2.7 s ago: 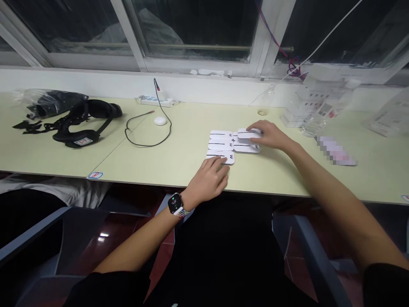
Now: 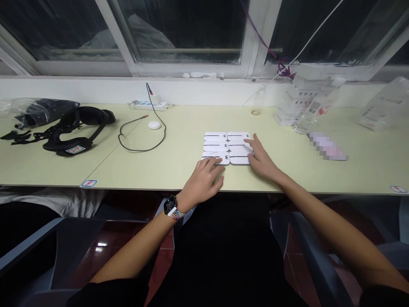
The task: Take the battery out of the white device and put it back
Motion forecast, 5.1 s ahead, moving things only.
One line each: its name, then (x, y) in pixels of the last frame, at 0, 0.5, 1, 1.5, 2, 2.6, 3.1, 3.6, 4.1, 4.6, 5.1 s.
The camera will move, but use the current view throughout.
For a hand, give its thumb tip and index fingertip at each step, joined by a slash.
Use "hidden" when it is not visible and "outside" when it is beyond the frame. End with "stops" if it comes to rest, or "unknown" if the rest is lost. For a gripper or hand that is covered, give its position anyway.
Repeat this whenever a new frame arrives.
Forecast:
white device with black stripe: (242, 159) (247, 171) (237, 177) (236, 179) (234, 179) (233, 179) (235, 180) (235, 178) (235, 178) (232, 181) (236, 182)
white back cover with blue sticker: hidden hidden (236, 176) (236, 178) (234, 178) (232, 177) (234, 178) (244, 137) (241, 139) stops
left hand: (222, 177)/(226, 171) (222, 177)/(227, 171) (230, 184)/(235, 161) (228, 188)/(230, 171) (228, 188)/(231, 171) (227, 188)/(232, 167) (227, 189)/(232, 166) (228, 188)/(229, 161) (229, 188)/(228, 157) (227, 188)/(224, 150) (228, 189)/(224, 152)
right hand: (248, 154)/(243, 142) (252, 178)/(244, 169) (240, 169)/(237, 173) (255, 182)/(246, 181) (252, 181)/(247, 183) (249, 181)/(240, 182) (244, 185)/(235, 172) (255, 136)/(252, 138) (240, 158)/(239, 159) (228, 179)/(230, 182) (230, 177)/(232, 179)

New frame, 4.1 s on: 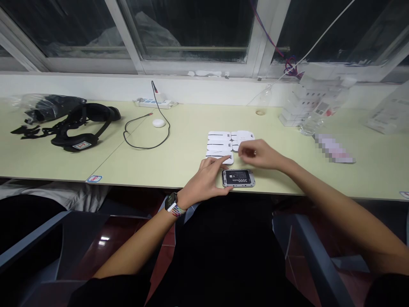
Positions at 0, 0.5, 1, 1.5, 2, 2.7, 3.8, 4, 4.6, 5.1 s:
black rectangular battery: (238, 177) (238, 177) (239, 176) (239, 175) (262, 175) (265, 176) (266, 176) (265, 175) (253, 171) (240, 177)
right hand: (244, 158)/(243, 159) (231, 179)/(233, 182) (233, 177)/(235, 179) (235, 183)/(229, 175) (274, 180)/(268, 168) (276, 181)/(269, 168) (276, 182)/(270, 168) (274, 179)/(270, 166) (256, 175)/(249, 152) (237, 178)/(230, 177)

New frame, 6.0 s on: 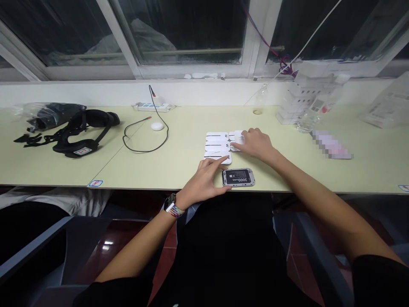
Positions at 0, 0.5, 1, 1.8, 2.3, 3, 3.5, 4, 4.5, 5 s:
white device with black stripe: (238, 177) (237, 178) (238, 176) (239, 178) (242, 176) (241, 178) (240, 173) (241, 144) (238, 128) (238, 132)
white back cover with blue sticker: (242, 137) (243, 159) (237, 174) (238, 176) (241, 173) hidden hidden hidden hidden hidden
left hand: (230, 187)/(230, 156) (231, 187)/(226, 151) (231, 186)/(231, 168) (231, 186)/(231, 173) (223, 179)/(236, 172) (227, 179)/(238, 174) (230, 178)/(234, 166) (220, 166)/(221, 151) (221, 173)/(226, 161) (223, 173)/(227, 160)
right hand: (234, 143)/(242, 139) (248, 154)/(243, 152) (242, 171)/(237, 167) (249, 184)/(236, 167) (251, 182)/(251, 154) (253, 182)/(241, 174) (247, 176)/(239, 165) (244, 154)/(238, 142) (240, 132)/(236, 128) (241, 133)/(237, 130)

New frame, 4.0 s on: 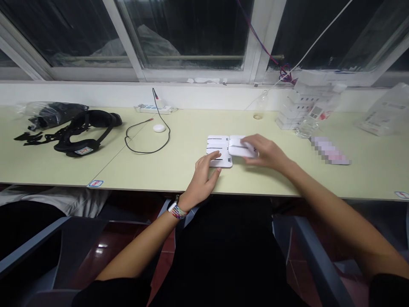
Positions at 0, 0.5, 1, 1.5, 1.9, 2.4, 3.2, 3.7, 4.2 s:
white device with black stripe: (239, 138) (239, 138) (240, 145) (243, 151) stops
white device with black stripe: (243, 150) (243, 150) (243, 154) (246, 161) (246, 162) (248, 165) (240, 179) stops
white device with black stripe: (243, 148) (239, 132) (239, 136) (240, 141) stops
left hand: (221, 169)/(223, 154) (222, 176)/(227, 164) (224, 176)/(228, 163) (224, 176)/(228, 164) (223, 176)/(228, 164) (223, 175)/(228, 164) (235, 188)/(236, 171) (234, 187)/(235, 163) (235, 188)/(234, 165)
right hand: (244, 157)/(238, 145) (241, 135)/(236, 132) (242, 137)/(237, 134) (244, 142)/(238, 139) (244, 140)/(239, 136) (254, 175)/(245, 166) (255, 181)/(245, 179) (256, 183)/(248, 185) (257, 181)/(246, 183)

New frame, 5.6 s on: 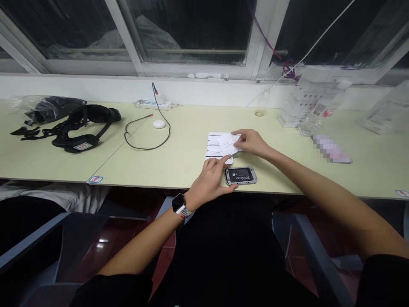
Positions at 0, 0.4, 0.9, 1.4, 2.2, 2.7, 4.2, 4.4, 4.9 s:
black rectangular battery: (240, 175) (240, 175) hidden hidden (247, 167) (265, 175) (260, 171) (256, 170) (243, 174)
right hand: (237, 145)/(231, 138) (230, 147)/(231, 148) (235, 175)/(233, 179) (235, 176)/(235, 177) (251, 172)/(247, 166) (276, 182)/(272, 170) (266, 174)/(268, 148) (259, 174)/(258, 146) (240, 178)/(233, 174)

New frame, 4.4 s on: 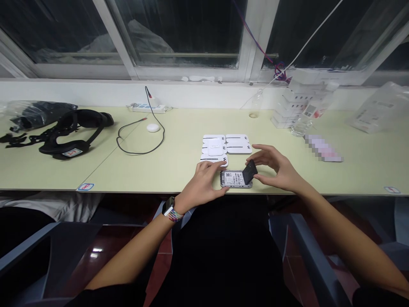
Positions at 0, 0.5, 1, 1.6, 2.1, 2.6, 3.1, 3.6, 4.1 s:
white back cover with blue sticker: (215, 148) (215, 148) (215, 148) (214, 145) (236, 155) (235, 177) (237, 178) (238, 178) hidden
black rectangular battery: (250, 172) (237, 176) (232, 178) (235, 178) (235, 178) hidden hidden hidden hidden
left hand: (227, 188)/(227, 163) (227, 188)/(226, 163) (228, 188)/(227, 162) (227, 187)/(227, 170) (229, 187)/(225, 159) (227, 187)/(226, 168) (229, 187)/(228, 175) (224, 183)/(232, 175) (227, 181)/(231, 170)
right hand: (252, 176)/(251, 148) (235, 181)/(227, 177) (238, 188)/(228, 182) (207, 149)/(212, 133) (245, 158)/(232, 154) (241, 185)/(230, 173) (242, 187)/(231, 171) (246, 185)/(248, 159) (251, 179)/(243, 171)

